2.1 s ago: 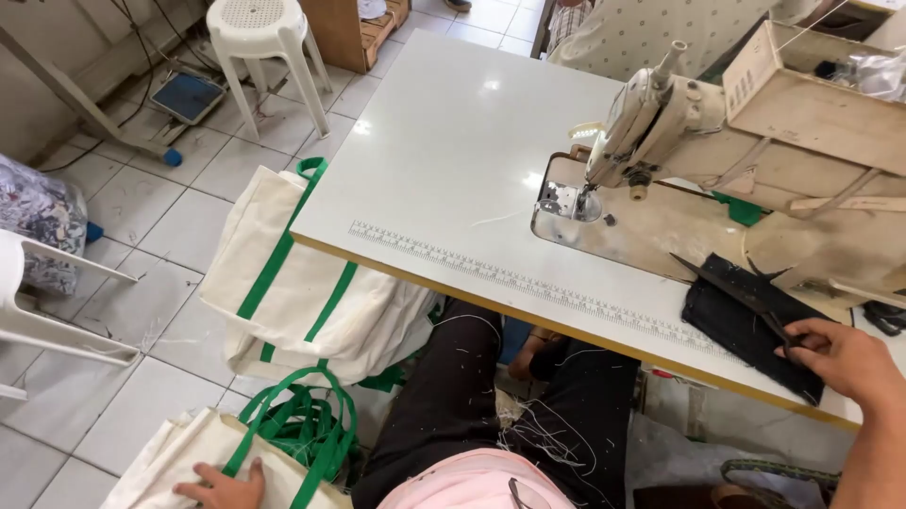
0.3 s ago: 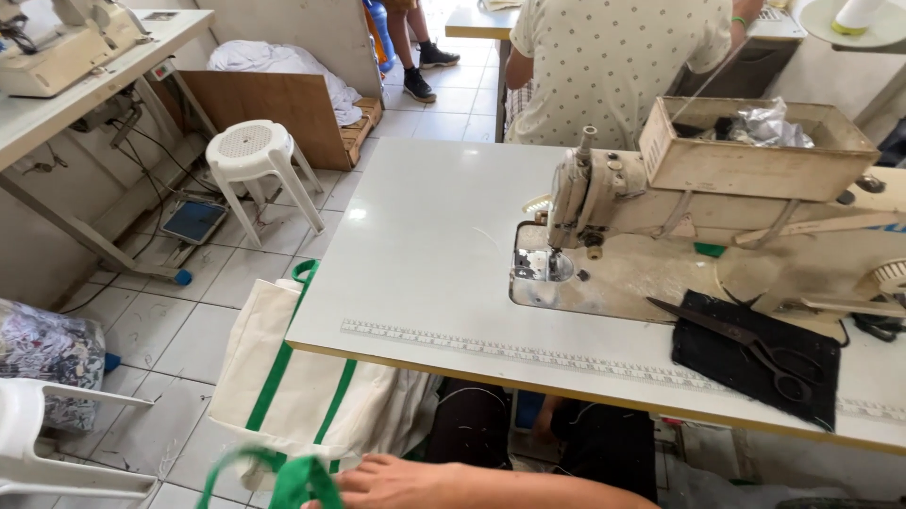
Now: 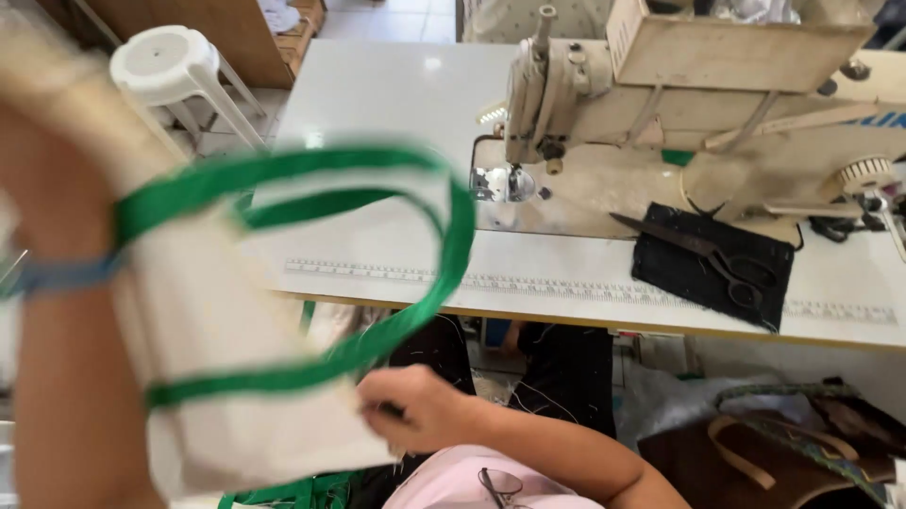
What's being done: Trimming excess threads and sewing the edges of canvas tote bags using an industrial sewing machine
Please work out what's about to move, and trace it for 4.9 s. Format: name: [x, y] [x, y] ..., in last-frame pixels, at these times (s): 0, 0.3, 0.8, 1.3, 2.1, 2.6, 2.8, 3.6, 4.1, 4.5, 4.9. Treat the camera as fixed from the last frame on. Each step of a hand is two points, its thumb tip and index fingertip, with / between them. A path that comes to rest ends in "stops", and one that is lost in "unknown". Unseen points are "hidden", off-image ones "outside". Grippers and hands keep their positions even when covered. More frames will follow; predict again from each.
canvas tote bag with green handles: [226, 332] [326, 241] [309, 222] [306, 220] [321, 221] [314, 227] [314, 232] [310, 226] [310, 224] [311, 232] [311, 232]
large black scissors: [708, 252] [708, 252] [708, 252] [708, 252] [708, 252] [708, 252] [708, 252] [729, 284] [514, 311] [567, 302] [701, 278]
left hand: [109, 66]/[85, 21] [382, 169]/[362, 149] [387, 184]/[384, 157] [413, 229]/[408, 221] [411, 264]/[409, 246] [410, 266]/[408, 268] [411, 264]/[408, 267] [373, 275]/[390, 285] [412, 268]/[406, 277] [501, 352]/[499, 355] [501, 337]/[488, 337]
right hand: [369, 411]/[364, 414] [498, 289]/[489, 279] [487, 289]/[482, 269] [487, 290]/[485, 269] [496, 285]/[488, 270] [502, 304]/[493, 281] [544, 307]/[536, 281] [736, 333]/[768, 337] [537, 359]/[558, 342] [593, 348]/[589, 345] [705, 328]/[717, 332]

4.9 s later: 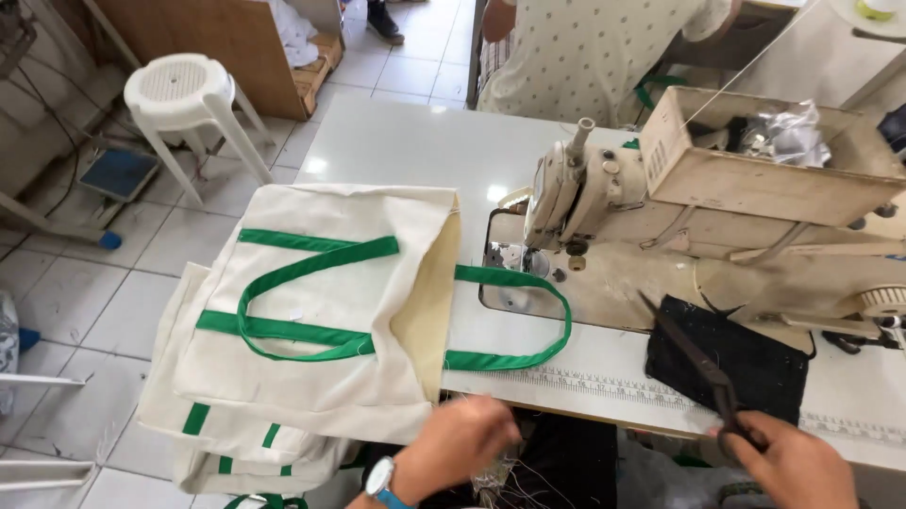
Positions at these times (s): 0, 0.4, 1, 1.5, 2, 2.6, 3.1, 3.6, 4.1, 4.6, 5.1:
canvas tote bag with green handles: [323, 304] [328, 301] [326, 294] [344, 309] [344, 302] [337, 305] [346, 295] [433, 305] [438, 290] [433, 297] [428, 296]
large black scissors: [715, 379] [655, 389] [735, 346] [718, 320] stops
left hand: [510, 431]/[495, 428] [461, 344]/[444, 310] [472, 300]/[435, 282] [468, 333]/[444, 318] [421, 296]/[420, 277] [428, 307]/[449, 293] [428, 305]/[447, 287] [517, 297]/[514, 246] [526, 280]/[518, 224] [525, 283]/[518, 261] [521, 282]/[515, 256]
right hand: [719, 435]/[731, 438] [668, 457]/[663, 445] [740, 399]/[761, 404] [540, 353]/[535, 335] [469, 331]/[464, 301] [455, 344]/[464, 306] [463, 344]/[470, 305] [571, 312]/[559, 292] [574, 299]/[568, 284] [565, 255]/[552, 257] [581, 279]/[583, 272]

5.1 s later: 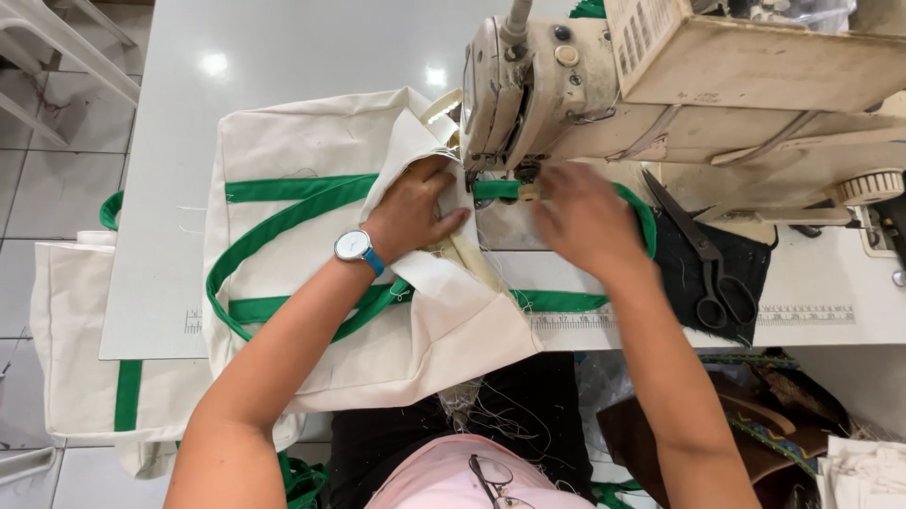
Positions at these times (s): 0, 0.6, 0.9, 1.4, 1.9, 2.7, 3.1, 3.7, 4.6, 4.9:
canvas tote bag with green handles: [354, 252] [354, 243] [355, 250] [362, 261] [348, 268] [349, 262] [340, 254] [337, 258] [346, 274] [350, 272]
large black scissors: [704, 250] [704, 250] [704, 250] [704, 250] [704, 250] [704, 250] [704, 250] [704, 250] [772, 309] [641, 380]
left hand: [468, 210]/[457, 178] [462, 207]/[453, 177] [460, 216]/[458, 182] [460, 314]/[468, 300] [438, 482]/[405, 417] [473, 306]/[474, 281] [452, 345]/[459, 338] [447, 311]/[445, 304] [479, 319]/[480, 324] [484, 315]/[483, 321]
right hand: [538, 198]/[540, 189] [746, 224]/[739, 220] [670, 255]/[668, 240] [530, 298]/[505, 281] [494, 330]/[486, 296] [482, 345]/[474, 323] [528, 339]/[515, 335] [534, 314]/[528, 297] [788, 383]/[792, 374] [691, 443]/[710, 431]

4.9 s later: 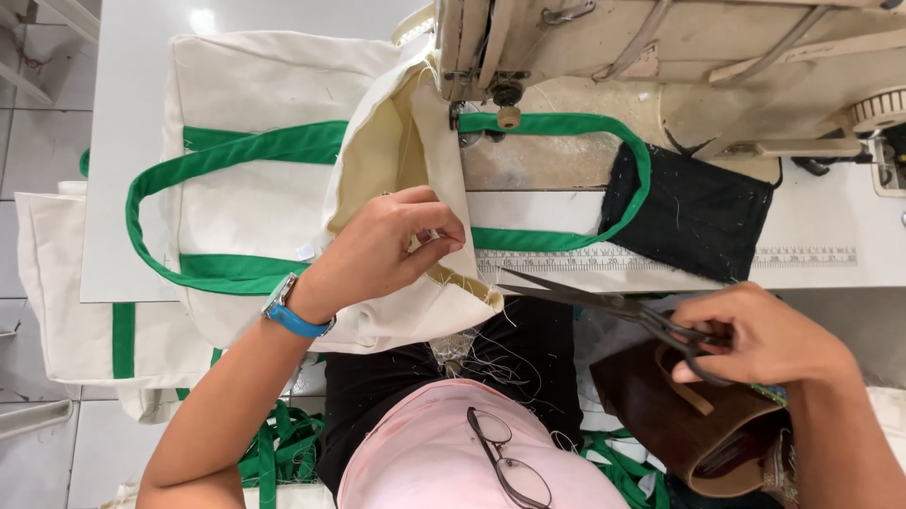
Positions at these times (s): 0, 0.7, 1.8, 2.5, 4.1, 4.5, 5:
large black scissors: [623, 307] [547, 238] [548, 219] [537, 201] [731, 203] stops
left hand: [460, 239]/[460, 246] [444, 201]/[447, 199] [423, 184]/[404, 211] [418, 182]/[411, 199] unknown
right hand: [674, 373]/[694, 361] [585, 299]/[621, 282] [602, 276]/[614, 259] [582, 256]/[595, 234] [743, 262]/[764, 239] [523, 263]/[491, 247] [472, 266]/[457, 252]

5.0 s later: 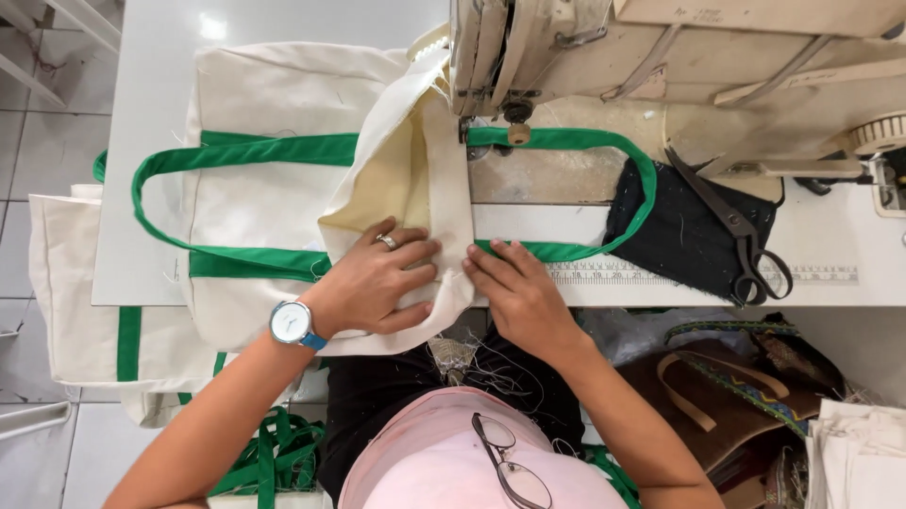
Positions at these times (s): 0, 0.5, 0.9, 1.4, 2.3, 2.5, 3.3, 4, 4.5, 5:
canvas tote bag with green handles: [328, 198] [330, 196] [334, 187] [333, 194] [330, 196] [330, 199] [331, 105] [334, 74] [331, 137] [341, 132]
left hand: [437, 310]/[436, 276] [452, 214]/[443, 197] [418, 113]/[397, 96] [408, 15]/[427, 44] [448, 278]/[465, 259] [443, 277]/[454, 261] [443, 177]/[449, 166] [375, 150]/[363, 104] [441, 305]/[453, 286] [345, 236]/[344, 213]
right hand: [479, 283]/[464, 269] [476, 290]/[473, 285] [476, 291]/[472, 282] [481, 293]/[466, 269] [477, 294]/[465, 280] [478, 292]/[463, 277] [484, 205]/[460, 189] [476, 189]/[468, 177] [468, 207]/[458, 177] [478, 249]/[472, 233]

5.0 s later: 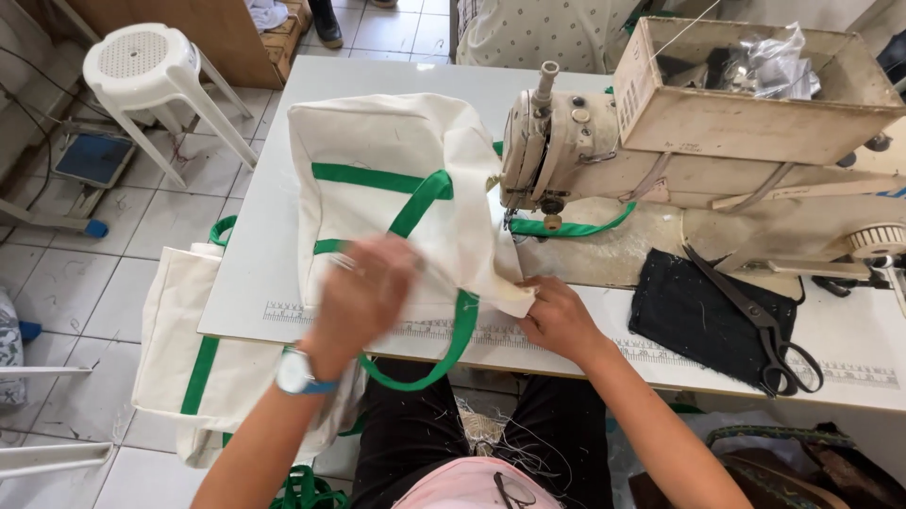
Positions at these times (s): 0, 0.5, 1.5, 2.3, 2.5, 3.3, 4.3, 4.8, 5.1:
canvas tote bag with green handles: [403, 212] [409, 193] [409, 212] [373, 238] [377, 244] [372, 253] [357, 271] [357, 267] [354, 262]
left hand: [409, 277]/[411, 259] [345, 195]/[311, 200] [315, 221]/[258, 201] [543, 313]/[541, 295] [516, 306]/[505, 282] [514, 289]/[519, 295] [479, 314]/[502, 311] [486, 308]/[496, 307] [490, 282]/[498, 264]
right hand: [512, 307]/[508, 294] [466, 283]/[494, 273] [445, 380]/[447, 344] [469, 362]/[461, 335] [457, 371]/[468, 368] [491, 380]/[487, 385] [523, 242]/[519, 228] [510, 320]/[505, 305] [514, 323]/[508, 315]

